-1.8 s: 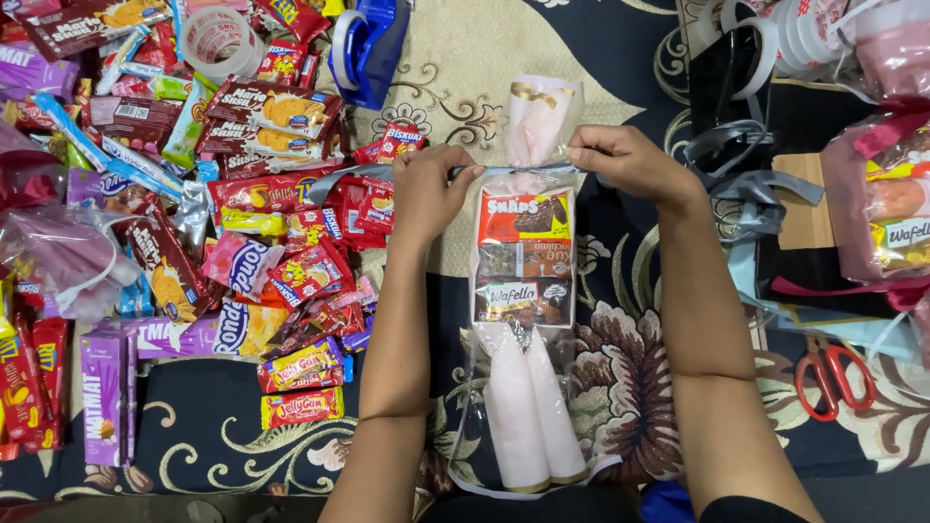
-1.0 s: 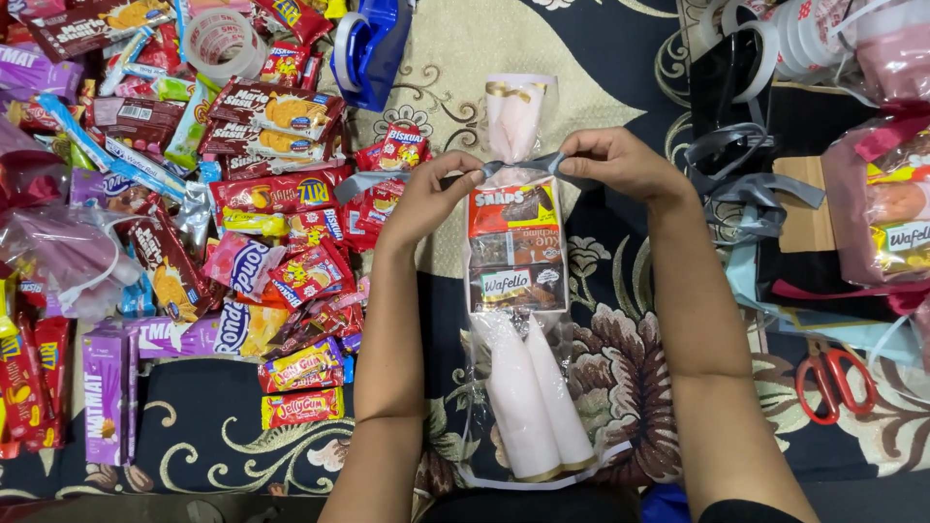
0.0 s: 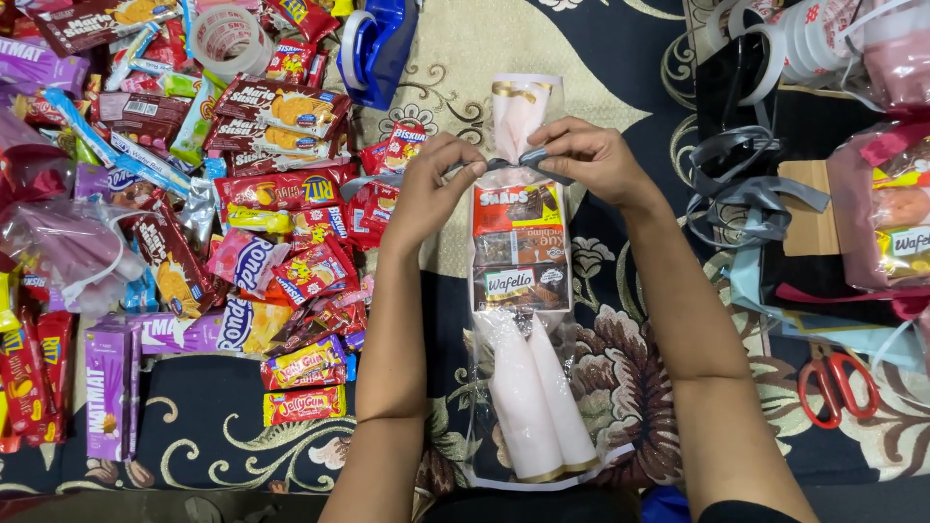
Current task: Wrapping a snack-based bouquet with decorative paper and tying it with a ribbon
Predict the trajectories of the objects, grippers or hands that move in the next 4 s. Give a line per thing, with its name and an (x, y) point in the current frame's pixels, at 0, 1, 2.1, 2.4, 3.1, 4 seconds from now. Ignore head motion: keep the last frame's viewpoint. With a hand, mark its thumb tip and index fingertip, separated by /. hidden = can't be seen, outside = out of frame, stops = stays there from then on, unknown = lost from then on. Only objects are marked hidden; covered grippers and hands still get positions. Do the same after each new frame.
left hand: (484, 166)/(485, 169) (506, 168)/(510, 162) (510, 163)/(509, 157) (513, 166)/(510, 163) (504, 165)/(508, 161) (507, 183)/(505, 169)
right hand: (542, 169)/(539, 158) (535, 160)/(530, 155) (529, 155)/(530, 140) (527, 159)/(526, 148) (527, 159)/(525, 138) (522, 165)/(516, 160)

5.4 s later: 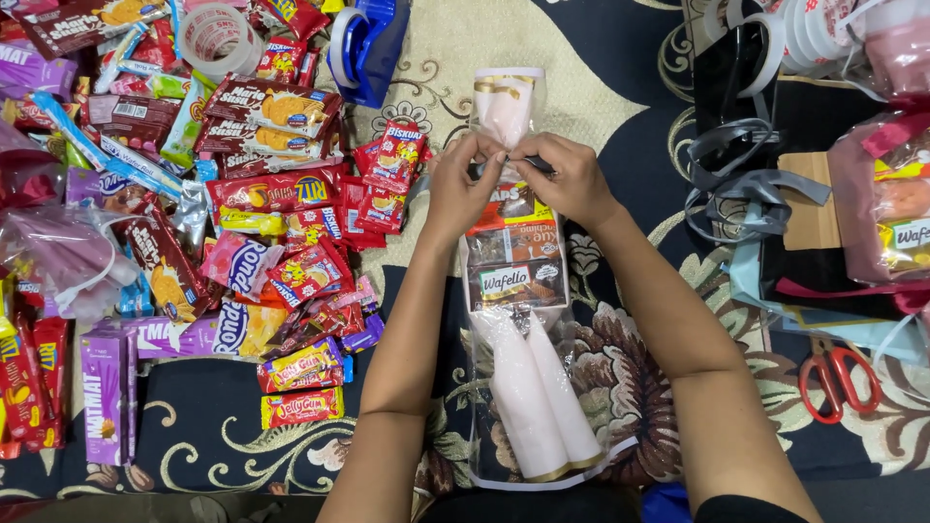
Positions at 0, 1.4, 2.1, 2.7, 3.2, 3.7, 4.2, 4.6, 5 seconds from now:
left hand: (506, 157)/(500, 158) (498, 154)/(495, 138) (465, 145)/(448, 137) (457, 159)/(439, 148) (462, 163)/(448, 154) (471, 198)/(464, 175) (499, 228)/(516, 187) (509, 228)/(523, 186) (517, 236)/(536, 226)
right hand: (517, 162)/(518, 158) (514, 160)/(516, 159) (525, 160)/(533, 156) (535, 151)/(542, 147) (535, 145)/(543, 144) (540, 149)/(552, 134) (538, 211)/(532, 210) (537, 163)/(538, 150) (544, 131)/(551, 133)

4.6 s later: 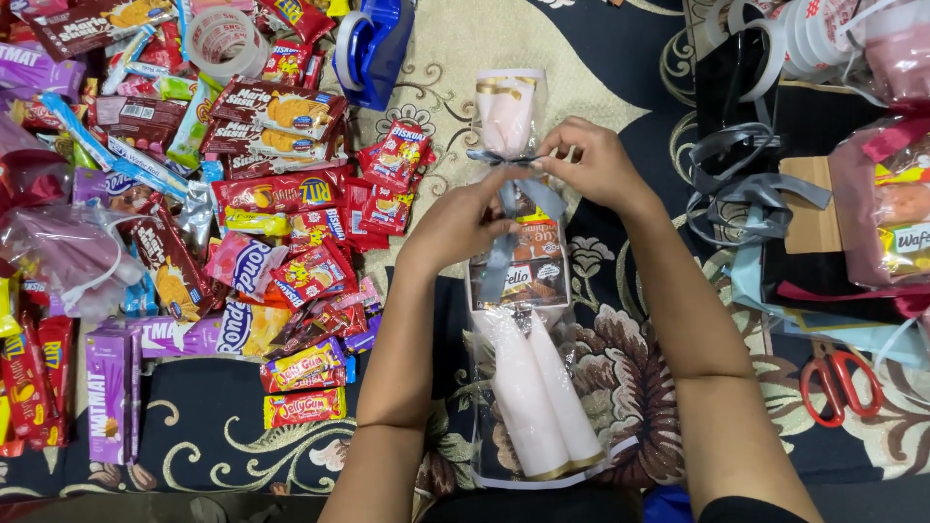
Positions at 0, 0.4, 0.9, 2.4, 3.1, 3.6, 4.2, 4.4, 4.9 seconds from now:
grey satin ribbon: (511, 166) (527, 163) (525, 165) (527, 168) (520, 162) (522, 156) (522, 160) (542, 152) (545, 154)
left hand: (512, 229)/(525, 187) (520, 237)/(538, 227) (475, 159)/(472, 162) (508, 151)/(503, 153) (493, 149)/(484, 154) (480, 170)/(481, 147) (472, 253)/(473, 211) (478, 235)/(481, 193) (562, 381)/(572, 344)
right hand: (540, 164)/(540, 151) (546, 132)/(553, 134) (539, 138)/(545, 131) (558, 157)/(580, 179) (546, 150)/(561, 150) (554, 178)/(552, 169) (579, 258)/(577, 201) (573, 248)/(582, 200) (584, 177)/(570, 170)

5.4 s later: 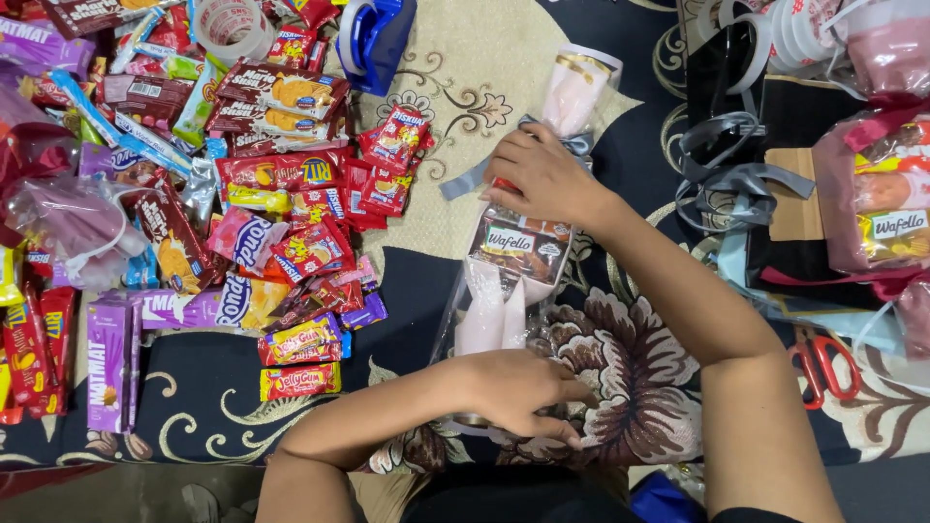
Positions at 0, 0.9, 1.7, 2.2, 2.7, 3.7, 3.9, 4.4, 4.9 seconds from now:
snack bouquet in pink paper and clear wrap: (523, 238) (530, 237) (536, 246) (505, 265) (500, 267) (505, 279) stops
grey satin ribbon: (564, 144) (622, 261) (557, 334) (474, 358) (471, 361) (479, 376) stops
left hand: (571, 437)/(583, 403) (498, 296)/(482, 278) (493, 187)/(490, 179) (498, 182)/(497, 171) (496, 188)/(483, 135) (506, 189)/(501, 175) (499, 184)/(498, 164) (510, 184)/(503, 178) (495, 182)/(493, 169)
right hand: (488, 193)/(495, 177) (567, 203)/(587, 190) (559, 215)/(570, 200) (593, 130)/(601, 113) (628, 92)/(581, 108) (534, 202)/(572, 192) (546, 210)/(576, 201) (538, 208)/(571, 200) (532, 200)/(569, 193)

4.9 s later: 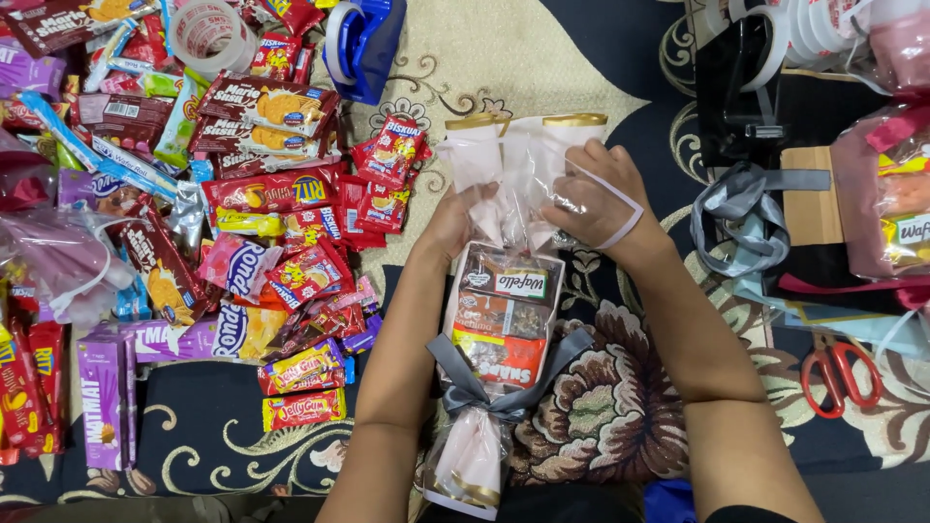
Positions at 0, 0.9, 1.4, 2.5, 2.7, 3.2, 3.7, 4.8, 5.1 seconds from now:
left hand: (493, 188)/(490, 174) (515, 209)/(485, 146) (497, 211)/(491, 155) (498, 185)/(496, 179) (505, 184)/(497, 177) (498, 190)/(493, 180) (481, 185)/(491, 183) (494, 213)/(502, 208) (494, 208)/(497, 208)
right hand: (533, 209)/(572, 200) (512, 219)/(546, 221) (524, 229)/(543, 222) (530, 164)/(548, 147) (518, 174)/(547, 130) (538, 167)/(547, 137) (563, 142)/(583, 179) (585, 112)/(584, 119) (537, 208)/(539, 206)

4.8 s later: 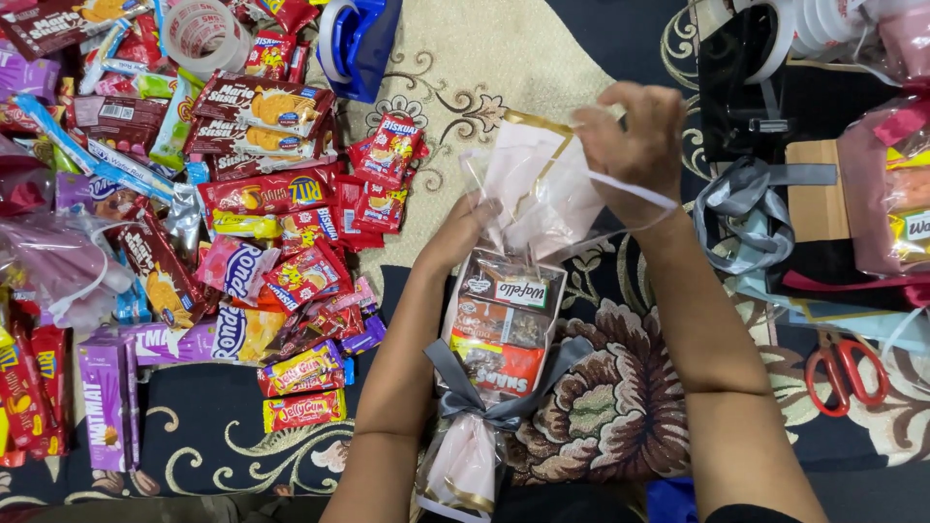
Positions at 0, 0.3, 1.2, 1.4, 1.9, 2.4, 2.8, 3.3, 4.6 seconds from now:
snack bouquet in pink paper and clear wrap: (506, 304) (506, 304) (497, 321) (499, 320) (495, 324) (484, 297) (482, 289) (482, 294) (485, 301)
grey satin ribbon: (482, 408) (480, 407) (475, 423) (477, 422) (472, 424) (473, 401) (478, 392) (481, 399) (485, 404)
left hand: (494, 208)/(502, 203) (494, 203)/(497, 203) (500, 205)/(508, 204) (496, 195)/(489, 196) (490, 201)/(505, 205) (455, 163)/(478, 157) (431, 165)/(449, 158) (458, 206)/(453, 192) (425, 177)/(464, 186)
right hand: (584, 104)/(583, 111) (535, 203)/(537, 202) (503, 252)/(497, 256) (506, 237)/(512, 227) (520, 224)/(525, 242) (521, 181)/(555, 151) (489, 213)/(510, 187) (503, 215)/(508, 193) (516, 229)/(501, 208)

